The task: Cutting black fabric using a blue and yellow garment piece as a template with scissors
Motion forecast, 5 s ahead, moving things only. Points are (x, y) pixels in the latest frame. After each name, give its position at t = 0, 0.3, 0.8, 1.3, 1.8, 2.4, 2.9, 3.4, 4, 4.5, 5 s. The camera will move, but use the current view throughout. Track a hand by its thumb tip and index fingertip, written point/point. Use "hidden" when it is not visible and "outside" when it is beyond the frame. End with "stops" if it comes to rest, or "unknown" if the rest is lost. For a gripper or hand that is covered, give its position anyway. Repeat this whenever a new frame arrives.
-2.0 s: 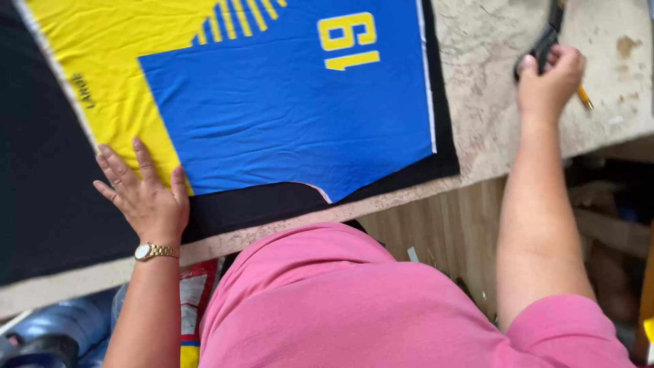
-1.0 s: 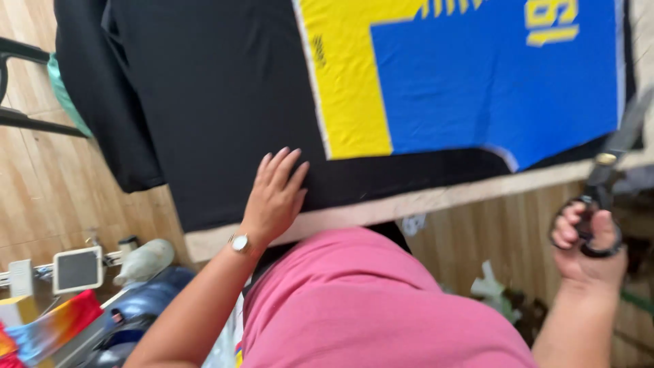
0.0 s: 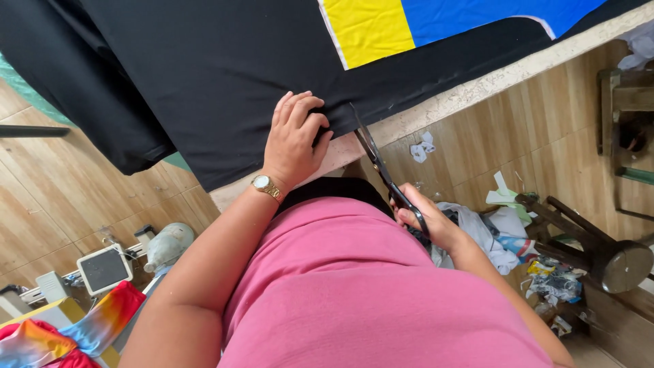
black-handled fabric scissors: (380, 166) (378, 160) (377, 160) (371, 147) (361, 127) (349, 102) (333, 66) (316, 24) outside outside outside
left hand: (333, 130)/(323, 126) (332, 133)/(324, 124) (331, 132)/(325, 122) (330, 131)/(327, 126) (331, 131)/(331, 124) (326, 141)/(349, 119) (331, 143)/(353, 124) (335, 139)/(353, 124) (333, 134)/(352, 118) (337, 104)/(341, 51) (333, 100)/(342, 45)
right hand: (397, 211)/(392, 205) (391, 204)/(390, 200) (387, 202)/(393, 207) (375, 187)/(385, 194) (364, 169)/(375, 179) (348, 136)/(369, 156) (334, 107)/(352, 127) (320, 69)/(340, 93) (284, 13)/(316, 45) outside/(303, 12) outside

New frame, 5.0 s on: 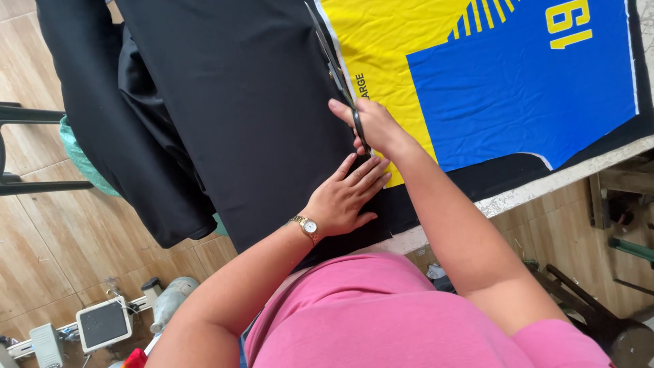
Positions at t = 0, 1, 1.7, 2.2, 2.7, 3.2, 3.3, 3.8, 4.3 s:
black-handled fabric scissors: (338, 74) (316, 17) outside outside outside outside outside (626, 106) outside
left hand: (378, 216)/(390, 176) (378, 214)/(391, 173) (377, 216)/(388, 173) (377, 220)/(388, 178) (378, 222)/(390, 180) (377, 220)/(389, 177) (377, 220)/(391, 175) (401, 212)/(412, 168) (517, 205)/(530, 186)
right hand: (329, 104)/(351, 125) (301, 24)/(314, 55) outside/(299, 6) outside outside outside outside (622, 135)/(612, 151) outside

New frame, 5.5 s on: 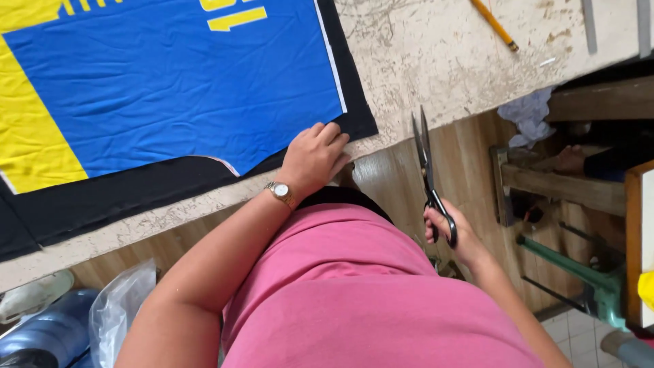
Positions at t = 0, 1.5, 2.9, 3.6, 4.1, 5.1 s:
black-handled fabric scissors: (428, 179) (372, 165) (360, 120) (351, 77) (344, 61) (490, 14)
left hand: (347, 157)/(345, 139) (348, 141)/(343, 140) (351, 162)/(358, 140) (352, 165)/(358, 140) (356, 167)/(359, 140) (443, 122)/(441, 121)
right hand: (429, 209)/(425, 215) (364, 193)/(374, 205) (348, 150)/(364, 169) (337, 106)/(354, 129) (329, 76)/(349, 104) (495, 53)/(485, 80)

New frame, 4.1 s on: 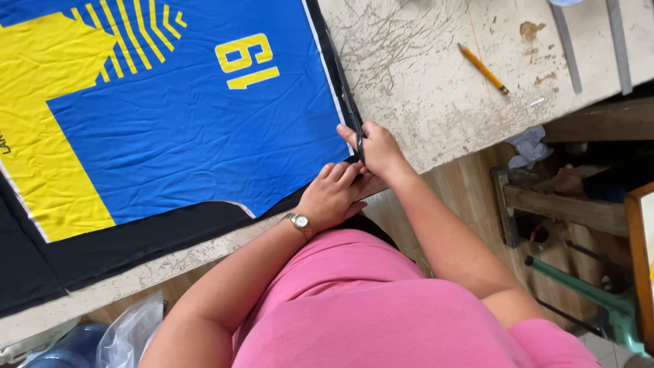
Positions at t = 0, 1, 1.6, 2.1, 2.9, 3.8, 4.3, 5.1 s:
black-handled fabric scissors: (350, 110) (481, 68) (465, 115) (422, 104) (397, 137) (376, 142) (359, 152) (332, 172)
left hand: (365, 204)/(366, 178) (444, 158)/(442, 158) (344, 169)/(342, 167) (374, 182)/(357, 172) (368, 183)/(362, 182) stops
right hand: (338, 125)/(356, 147) (488, 102)/(480, 124) (486, 145)/(484, 154) (456, 115)/(463, 120) (443, 136)/(445, 124) (418, 138)/(423, 127) (397, 150)/(404, 136) (365, 170)/(376, 156)

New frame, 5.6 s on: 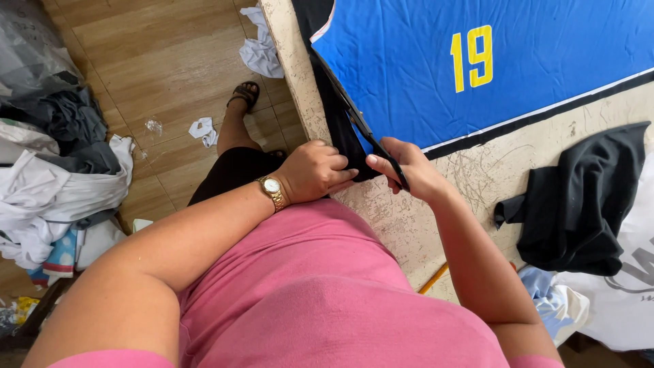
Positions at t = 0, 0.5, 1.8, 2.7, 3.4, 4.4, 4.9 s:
black-handled fabric scissors: (356, 118) (345, 102) (288, 89) (272, 123) (267, 140) (272, 89) (270, 94)
tapered black fabric scrap: (339, 128) (341, 127) outside outside outside stops
left hand: (356, 183)/(346, 177) (354, 181)/(345, 178) outside outside outside outside outside
right hand: (366, 161)/(382, 171) (358, 145)/(376, 155) (242, 131)/(237, 143) (227, 145)/(225, 156) (232, 160)/(217, 165) (225, 105)/(219, 120) (225, 109)/(222, 127)

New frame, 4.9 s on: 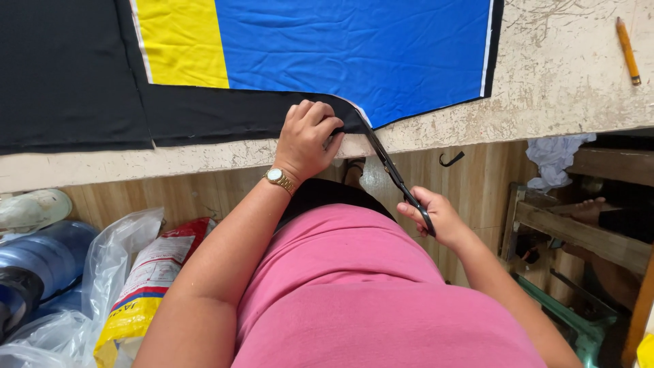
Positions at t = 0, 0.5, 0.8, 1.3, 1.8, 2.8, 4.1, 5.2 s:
black-handled fabric scissors: (390, 169) (398, 158) (400, 141) (391, 117) (375, 102) (344, 96) (270, 92) (211, 92)
left hand: (342, 131)/(338, 126) (340, 129)/(336, 129) (343, 134)/(341, 128) (343, 139)/(342, 130) (339, 143)/(339, 132) (317, 117)/(230, 121) (316, 117)/(234, 122) (315, 116)/(236, 122)
right hand: (398, 207)/(407, 212) (413, 195)/(424, 199) (421, 174)/(433, 176) (421, 143)/(435, 140) (412, 123)/(428, 119) (377, 113)/(393, 105) (293, 109)/(317, 99) (241, 108)/(269, 93)

